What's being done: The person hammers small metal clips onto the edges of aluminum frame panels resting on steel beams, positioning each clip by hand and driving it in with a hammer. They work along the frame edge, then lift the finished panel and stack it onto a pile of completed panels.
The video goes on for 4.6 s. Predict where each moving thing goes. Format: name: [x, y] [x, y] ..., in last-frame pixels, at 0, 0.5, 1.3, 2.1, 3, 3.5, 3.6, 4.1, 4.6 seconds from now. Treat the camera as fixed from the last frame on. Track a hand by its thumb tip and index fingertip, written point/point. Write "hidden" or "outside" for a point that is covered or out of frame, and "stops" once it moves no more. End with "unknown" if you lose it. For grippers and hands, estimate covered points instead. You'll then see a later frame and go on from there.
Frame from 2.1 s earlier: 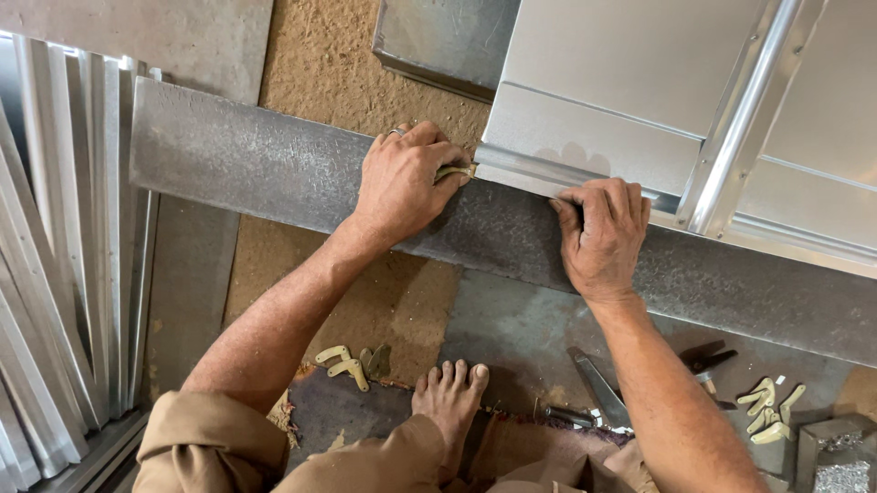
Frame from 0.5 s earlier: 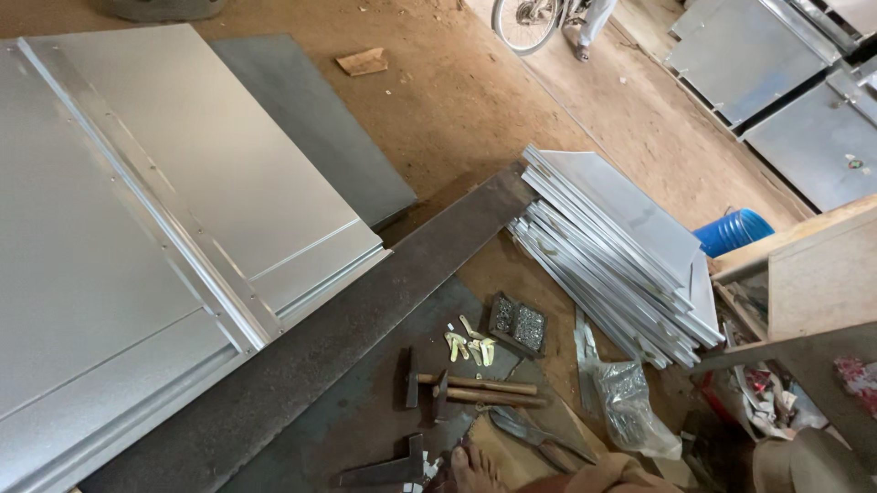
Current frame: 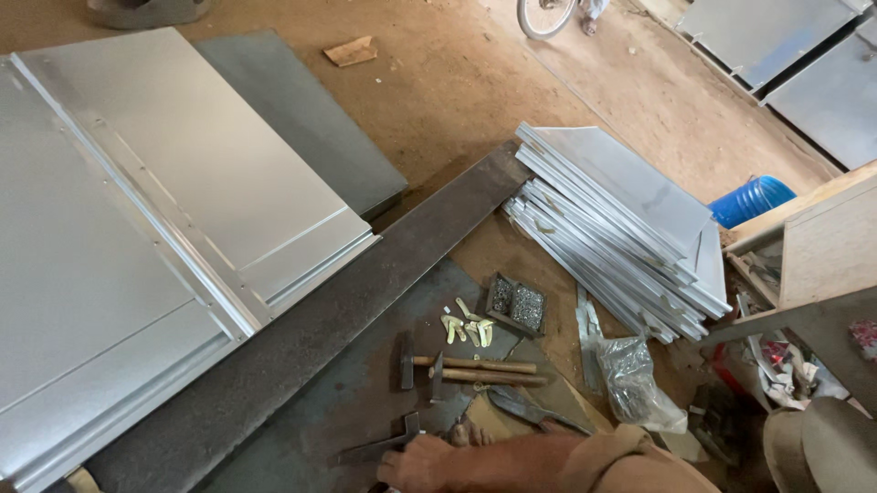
short steel punch: hidden hidden outside [38, 463] [54, 452] [106, 439] [105, 438] outside [38, 485]
cross-peen hammer with light wooden handle: [455, 363] [455, 363] [446, 357] [40, 459] outside outside outside outside outside
right hand: [390, 489]/[384, 478] [411, 400]/[400, 376] [495, 370]/[479, 345] [244, 410]/[208, 389] [244, 393]/[214, 372] [215, 399]/[183, 374] [176, 383]/[140, 352] outside [435, 415]/[420, 407]

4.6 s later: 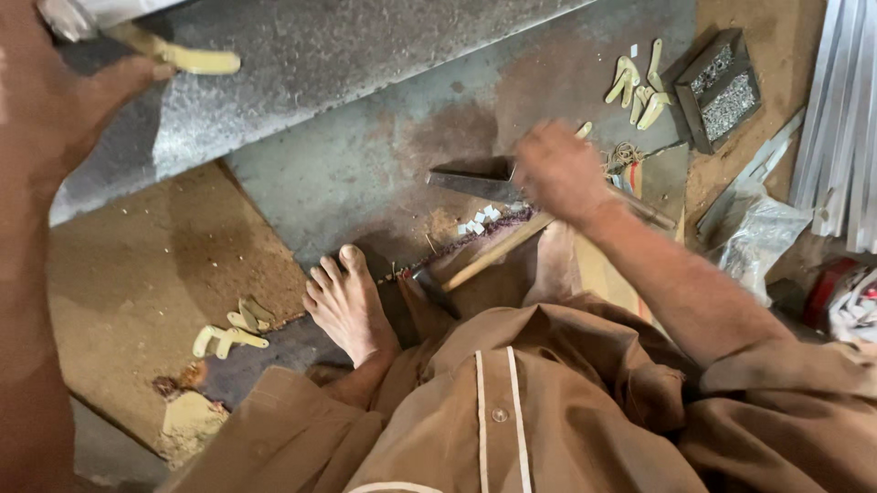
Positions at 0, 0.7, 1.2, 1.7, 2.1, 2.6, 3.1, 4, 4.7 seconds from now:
aluminum panel with center rib: [123, 7] [123, 7] [123, 7] outside outside outside stops
curved brass clip: [185, 58] [185, 58] [185, 58] [185, 58] [185, 58] [200, 49] [212, 41] [200, 46] [200, 46]
short steel punch: [66, 19] [94, 48] [69, 51] [50, 67] outside outside [92, 0] [70, 14] outside
L-shaped steel block: [482, 183] [506, 121] stops
left hand: [144, 85]/[84, 30] [158, 91]/[101, 51] [97, 73]/[79, 73] [82, 75]/[78, 80] outside outside [126, 12]/outside [117, 37]/[97, 11] [152, 11]/outside
right hand: [520, 171]/[510, 155] [536, 192]/[531, 182] [537, 197]/[525, 189] [515, 178]/[515, 166] [466, 144]/[463, 132] [191, 8]/outside [207, 2]/[183, 2] [564, 177]/[568, 151] [562, 221]/[544, 217]

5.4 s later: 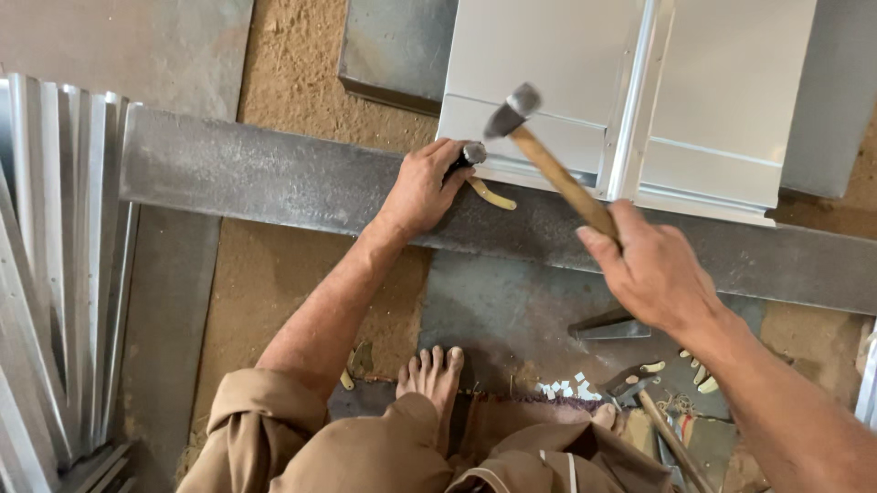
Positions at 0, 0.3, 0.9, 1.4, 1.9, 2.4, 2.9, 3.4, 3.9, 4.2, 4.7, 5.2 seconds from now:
aluminum panel with center rib: [637, 89] [637, 89] [637, 89] [637, 89] [637, 89] [637, 89] [669, 50] [676, 23] [640, 41] [737, 80] [731, 136] [775, 140]
short steel punch: [467, 157] [453, 162] [452, 158] [442, 149] [436, 143] [443, 160] [451, 171] [439, 173] [487, 200] [519, 218] [515, 226] [517, 228]
cross-peen hammer with light wooden handle: [562, 178] [553, 187] [542, 180] [539, 163] [644, 103] [525, 173] [605, 277] [658, 384] [660, 374] stops
slim-headed hammer with dark wooden handle: [669, 435] [669, 435] [669, 435] [669, 435] [669, 435] [669, 435] [669, 435] [669, 435] [647, 409] [759, 421] outside outside
left hand: [470, 168]/[471, 144] [464, 168]/[464, 148] [460, 165]/[459, 146] [455, 157]/[453, 140] [449, 155]/[449, 143] [453, 166]/[451, 150] [462, 179]/[447, 160] [442, 183]/[437, 158] [488, 179]/[487, 157] [519, 245]/[532, 202] [512, 250]/[545, 214] [511, 249]/[549, 210]
right hand: [581, 237]/[606, 233] [568, 245]/[593, 267] [555, 215]/[580, 221] [569, 211]/[580, 227] [603, 183]/[605, 191] [542, 205]/[562, 216] [616, 305]/[642, 316] [644, 411]/[662, 409] [597, 388]/[607, 383] [649, 404]/[668, 391] [751, 331]/[796, 311] [730, 322]/[748, 294]

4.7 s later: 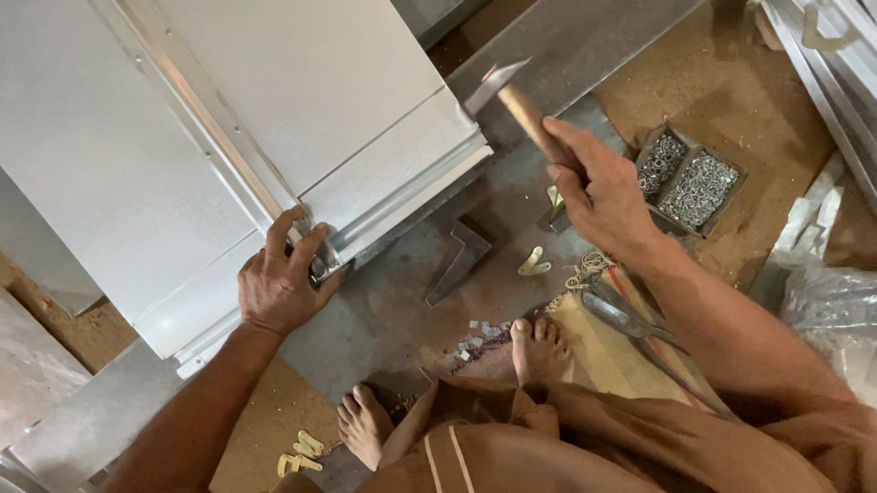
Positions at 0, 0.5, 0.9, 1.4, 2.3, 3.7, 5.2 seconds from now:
aluminum panel with center rib: [206, 130] [255, 83] [254, 75] [247, 56] [260, 37] [234, 82] [205, 7]
slim-headed hammer with dark wooden handle: [537, 133] [561, 81] [545, 79] [621, 119] [586, 126] [116, 355] outside
left hand: [339, 273]/[322, 230] [334, 275]/[318, 227] [332, 275]/[316, 229] [331, 269]/[314, 226] [339, 258]/[320, 215] [376, 221]/[342, 202] [353, 184]/[353, 172]
right hand: [558, 164]/[561, 116] [560, 158]/[558, 115] [544, 159]/[538, 115] [618, 206]/[621, 163] [586, 192]/[572, 169] [347, 223]/[303, 207] [198, 281]/[172, 315]

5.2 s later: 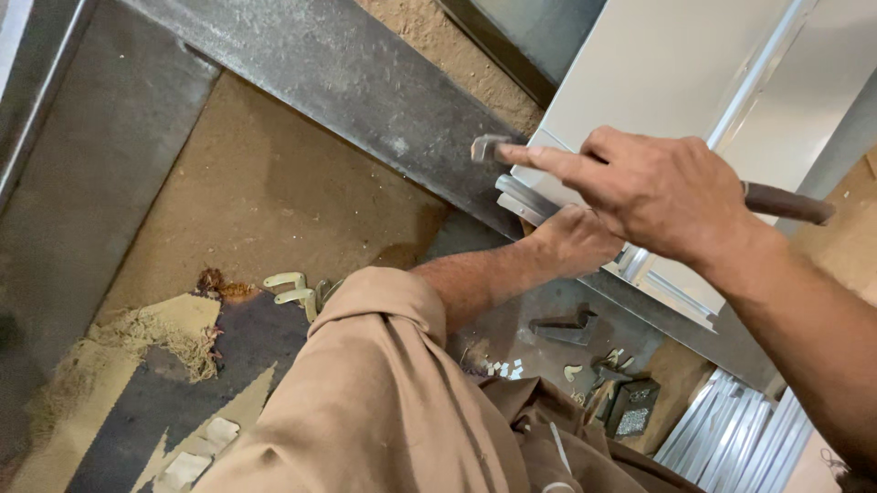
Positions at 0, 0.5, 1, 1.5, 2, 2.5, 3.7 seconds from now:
aluminum panel with center rib: [747, 96] [734, 108] [743, 91] [755, 76] [740, 93] [664, 90] outside
slim-headed hammer with dark wooden handle: [617, 178] [603, 207] [608, 186] [611, 137] [584, 146] [569, 348] hidden
left hand: [615, 241]/[618, 232] [631, 236]/[648, 222] [618, 239]/[641, 225] [615, 234]/[631, 213] [605, 240]/[631, 214] [514, 228]/[520, 214] [584, 275]/[594, 257]
right hand: [576, 189]/[519, 160] [580, 209]/[512, 200] [574, 200]/[492, 160] [525, 171]/[497, 174] [491, 190]/[489, 183] [545, 351]/[536, 333] outside

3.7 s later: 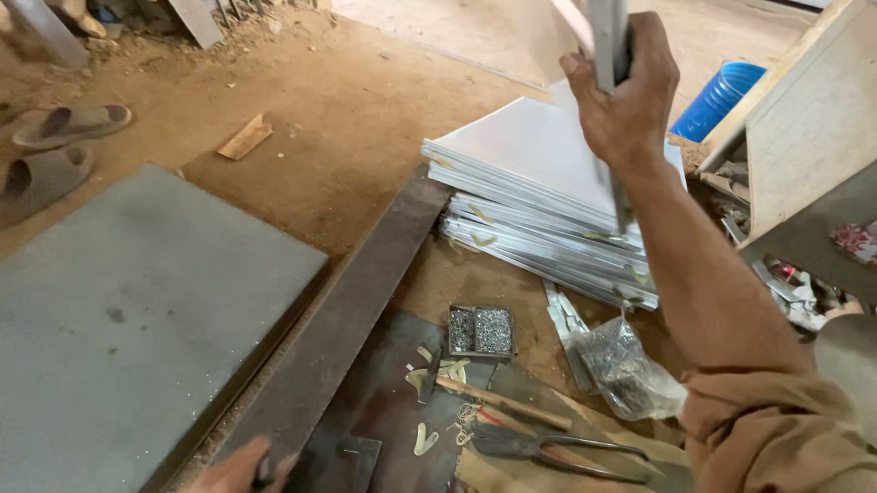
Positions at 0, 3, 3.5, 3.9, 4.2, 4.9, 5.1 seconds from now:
short steel punch: [263, 472] hidden hidden hidden outside [204, 459] [191, 460]
cross-peen hammer with light wooden handle: [486, 397] [486, 397] [448, 378] [476, 414] [511, 444] [488, 431] [488, 431]
aluminum panel with center rib: hidden hidden hidden hidden [55, 475] [89, 443] [73, 446]
right hand: [571, 61]/[605, 51] [483, 430]/[477, 413] [461, 396]/[465, 378] [487, 421]/[488, 406] [477, 413]/[480, 403] [433, 394]/[435, 375] [438, 394]/[439, 382]

